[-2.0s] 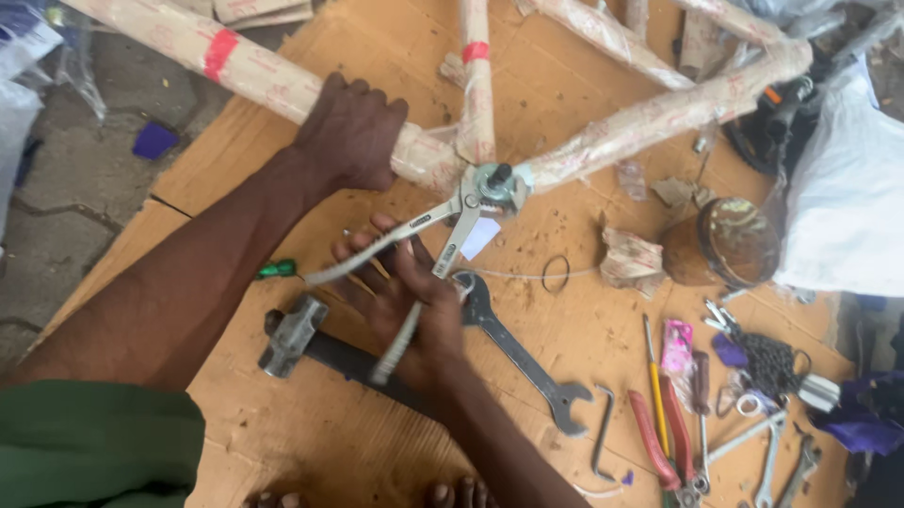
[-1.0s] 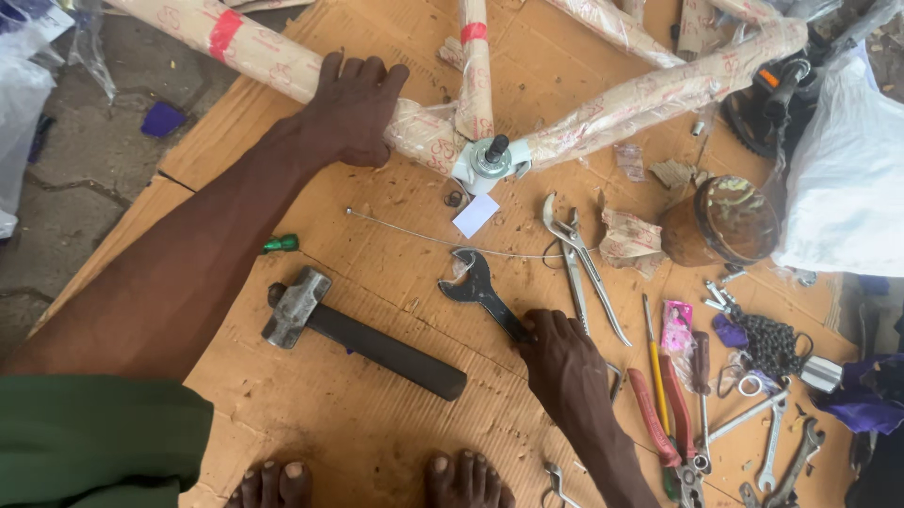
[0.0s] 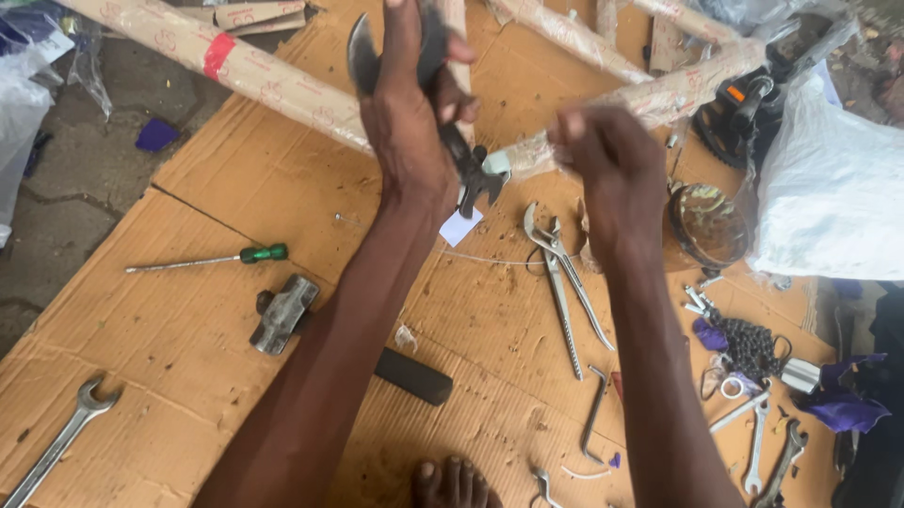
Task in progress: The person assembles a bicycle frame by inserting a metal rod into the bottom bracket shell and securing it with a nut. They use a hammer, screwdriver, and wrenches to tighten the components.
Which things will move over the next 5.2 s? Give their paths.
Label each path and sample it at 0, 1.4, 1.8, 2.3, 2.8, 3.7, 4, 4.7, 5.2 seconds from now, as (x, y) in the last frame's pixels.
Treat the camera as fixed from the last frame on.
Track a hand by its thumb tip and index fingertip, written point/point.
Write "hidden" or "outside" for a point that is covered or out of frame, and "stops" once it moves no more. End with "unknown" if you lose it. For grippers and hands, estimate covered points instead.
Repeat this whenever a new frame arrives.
large black double-ended wrench: (441, 113) (424, 129) (428, 143) (414, 148) (400, 146) (406, 148) (390, 142) (386, 138) (366, 161)
black-handled hammer: (370, 358) (448, 365) (620, 204) (569, 208) (774, 188) (594, 235) (554, 231) (780, 288) (540, 277)
left hand: outside/(459, 53) (381, 71)/(439, 133) (380, 85)/(441, 127) (336, 88)/(407, 140) (329, 97)/(399, 146) (326, 89)/(394, 127) (304, 82)/(372, 125) (308, 66)/(373, 130) (281, 74)/(339, 134)
right hand: (558, 133)/(553, 133) (470, 435)/(478, 412) (592, 267)/(611, 251) (543, 258)/(563, 239) (751, 144)/(816, 110) (555, 289)/(571, 279) (519, 280)/(542, 272) (723, 250)/(782, 247) (504, 320)/(522, 317)

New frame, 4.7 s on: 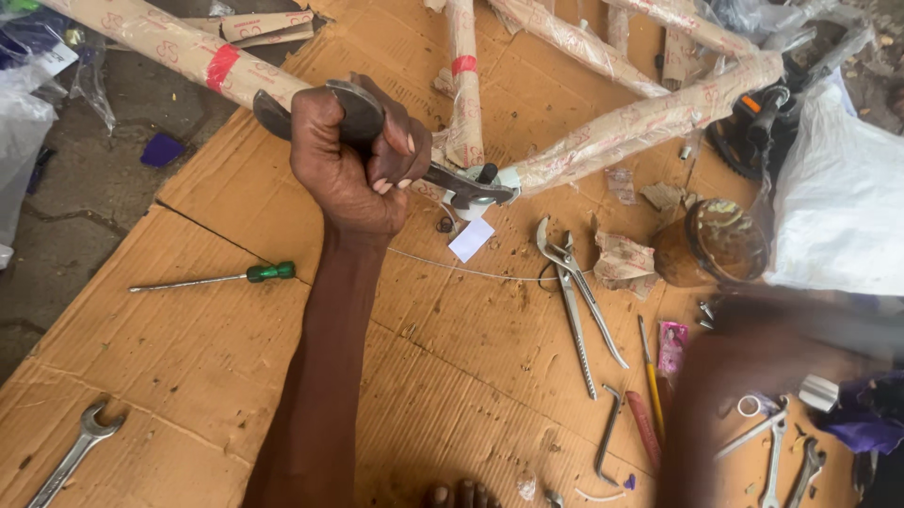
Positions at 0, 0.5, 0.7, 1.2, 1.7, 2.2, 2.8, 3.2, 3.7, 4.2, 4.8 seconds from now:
paper-wrapped bicycle frame: (466, 95) (466, 95) (466, 95) (471, 90) (455, 103) (457, 102) (452, 107) (449, 109) (449, 109) (444, 112) (451, 98)
large black double-ended wrench: (403, 158) (379, 181) (382, 244) (403, 279) stops
black-handled hammer: (819, 322) (557, 298) (538, 326) (487, 342) stops
black crank arm: hidden hidden hidden hidden hidden (841, 150) (823, 155) (824, 150) (827, 152) (823, 191) (653, 309)
black kickstand: hidden hidden hidden hidden hidden hidden hidden hidden hidden (845, 227) (684, 279)
clear plastic wrapper: hidden hidden hidden hidden hidden (763, 226) (763, 226) (763, 226) (763, 226) (795, 258) (764, 292)
large white bag: (843, 198) (843, 198) (843, 198) (843, 198) (901, 232) stops
left hand: (323, 86)/(390, 152) (295, 94)/(354, 155) (338, 131)/(374, 165) (565, 168)/(551, 126) (598, 163)/(580, 146) (599, 167)/(579, 150) (603, 183)/(584, 157) (603, 180)/(587, 155) (604, 168)/(590, 147) (597, 171)/(585, 158) (603, 145)/(585, 130)
right hand: (753, 274)/(816, 274) (519, 341)/(537, 336) (522, 374)/(531, 348) (711, 246)/(705, 237) (799, 225)/(811, 204) (790, 142)/(790, 136) (767, 188)/(765, 157) (774, 141)/(773, 146) (763, 151)/(757, 155) (800, 193)/(798, 203) (664, 369)/(654, 352)

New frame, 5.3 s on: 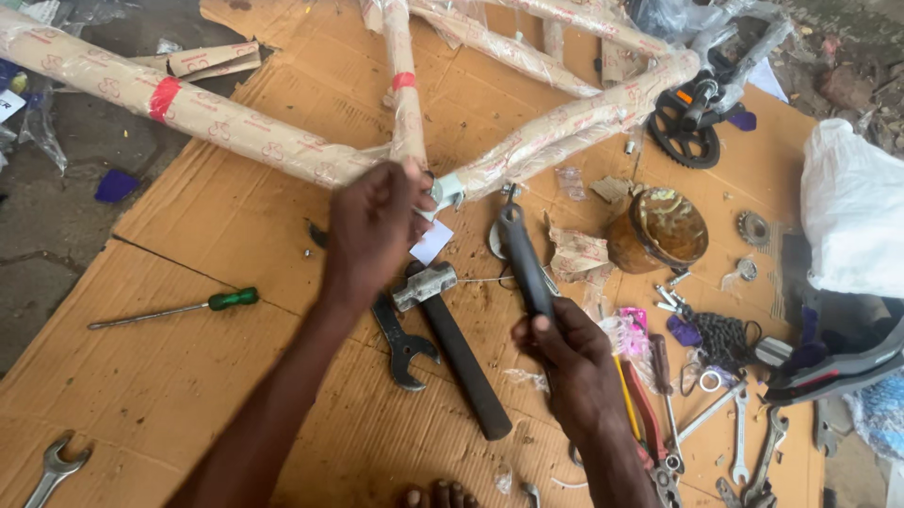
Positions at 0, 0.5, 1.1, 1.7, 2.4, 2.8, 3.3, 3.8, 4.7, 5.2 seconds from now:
black crank arm: (528, 275) (456, 325) (388, 269) (405, 253) (404, 246) (406, 247) (406, 245) (400, 249) (413, 208) (413, 208)
black kickstand: (544, 332) (496, 255) stops
clear plastic wrapper: (617, 336) (600, 336) (588, 336) stops
silver cotter pin: hidden hidden hidden hidden hidden hidden hidden hidden (491, 270) (461, 256)
left hand: (419, 159)/(433, 184) (478, 279)/(477, 289) (401, 199)/(421, 233) (434, 181)/(427, 228) (434, 232)/(424, 263) (430, 254)/(420, 273) (431, 253)/(416, 276) (426, 255)/(427, 273) (428, 236)/(436, 211) (454, 257)/(462, 245)
right hand: (536, 317)/(521, 308) (544, 273)/(541, 260) (659, 292)/(655, 288) (667, 302)/(664, 290) (451, 233)/(451, 173) (447, 237)/(435, 160) (448, 217)/(431, 159) (636, 272)/(697, 247) (491, 294)/(492, 248) (468, 274)/(461, 265)

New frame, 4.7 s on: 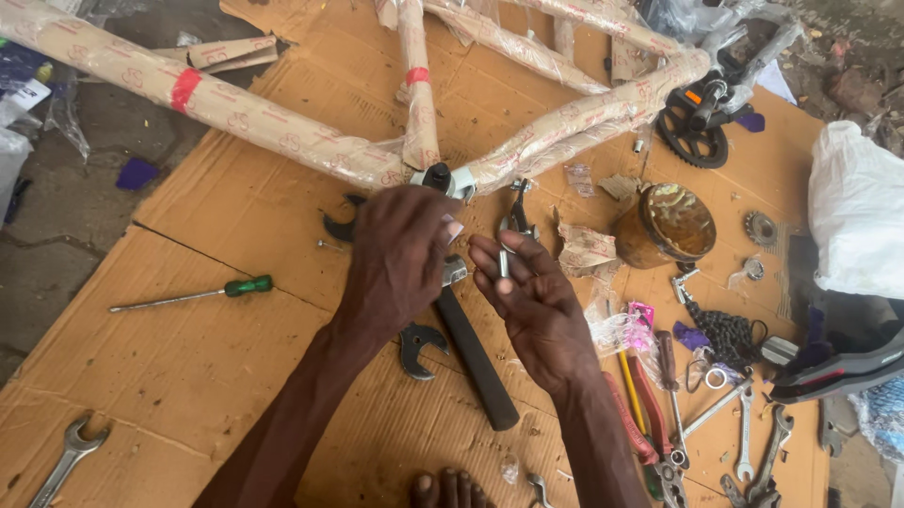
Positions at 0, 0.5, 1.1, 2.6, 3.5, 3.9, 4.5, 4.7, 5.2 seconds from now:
black crank arm: (432, 190) (432, 190) (432, 190) (432, 190) (410, 244) (408, 238) (407, 239) (405, 239) (421, 251)
silver cotter pin: (503, 264) (473, 249) (468, 248) (474, 230) (451, 192) (452, 184) stops
left hand: (442, 228)/(451, 204) (467, 250)/(475, 238) (458, 245)/(456, 237) (465, 240)/(460, 230) (446, 156)/(431, 196) (447, 156)/(433, 195) (446, 158)/(431, 198) (449, 158)/(435, 198) (447, 161)/(439, 203)
right hand: (503, 287)/(504, 241) (479, 267)/(473, 258) (487, 240)/(461, 263) (482, 235)/(481, 228) (461, 200)/(465, 190) (454, 193)/(469, 184) (463, 198)/(471, 181) (468, 193)/(470, 185) (461, 189)/(463, 183)

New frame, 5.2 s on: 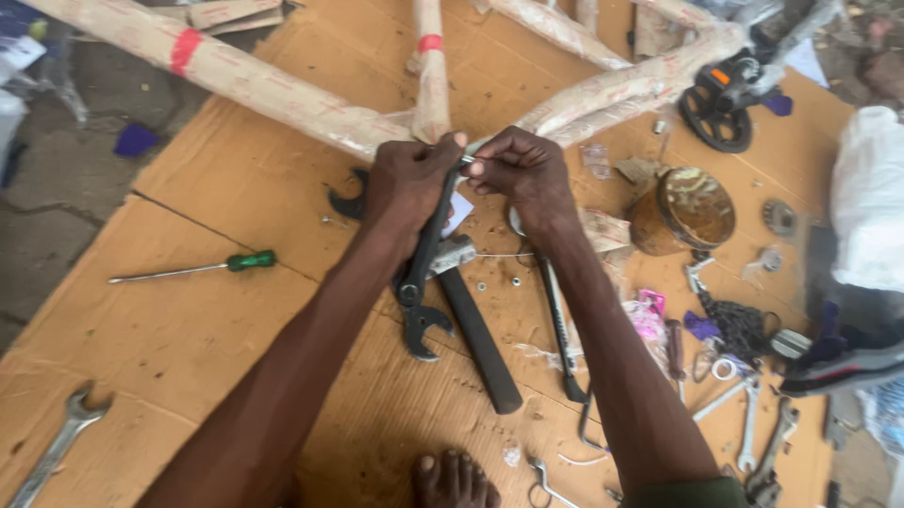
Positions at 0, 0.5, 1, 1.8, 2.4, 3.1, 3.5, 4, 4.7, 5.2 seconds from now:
black-handled hammer: (469, 319) (460, 303) (520, 262) (496, 236) (815, 351) (427, 353) (411, 333) stops
black crank arm: (431, 230) (435, 210) (433, 209) (439, 202) (436, 198) (426, 191) (385, 162) (382, 99) (442, 76) (445, 73)
left hand: (461, 135)/(450, 180) (428, 185)/(447, 233) (434, 185)/(441, 236) (433, 184)/(436, 234) (434, 179)/(435, 231) (448, 219)/(421, 207) (357, 202)/(357, 182) (357, 55)/outside (465, 39)/(437, 6) (441, 36)/(442, 80)
right hand: (473, 166)/(476, 160) (451, 330)/(478, 305) (501, 261)/(517, 235) (507, 240)/(502, 252) (839, 336)/(835, 341) (420, 302)/(422, 318) (522, 290)/(513, 278) (481, 296)/(473, 284) (462, 304)/(465, 298) (495, 167)/(499, 159)

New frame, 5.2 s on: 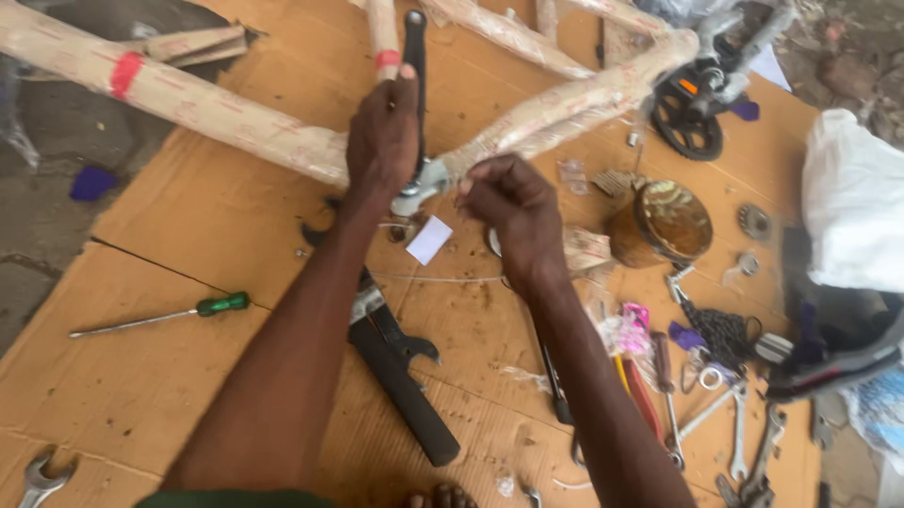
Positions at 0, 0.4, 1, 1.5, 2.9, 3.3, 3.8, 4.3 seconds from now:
black crank arm: (414, 96) (418, 96) (419, 97) (420, 95) (418, 95) (420, 92) (412, 112) (406, 138)
left hand: (407, 62)/(412, 103) (405, 65)/(413, 112) (405, 66)/(411, 110) (406, 63)/(410, 105) (407, 65)/(413, 119) (410, 64)/(412, 110) (434, 82)/(423, 122) (414, 102)/(414, 116)
right hand: (469, 191)/(473, 183) (435, 167)/(435, 158) (448, 168)/(441, 149) (434, 171)/(436, 154) (440, 147)/(431, 170) (434, 140)/(432, 165) (546, 311)/(546, 302) (686, 432)/(694, 430)

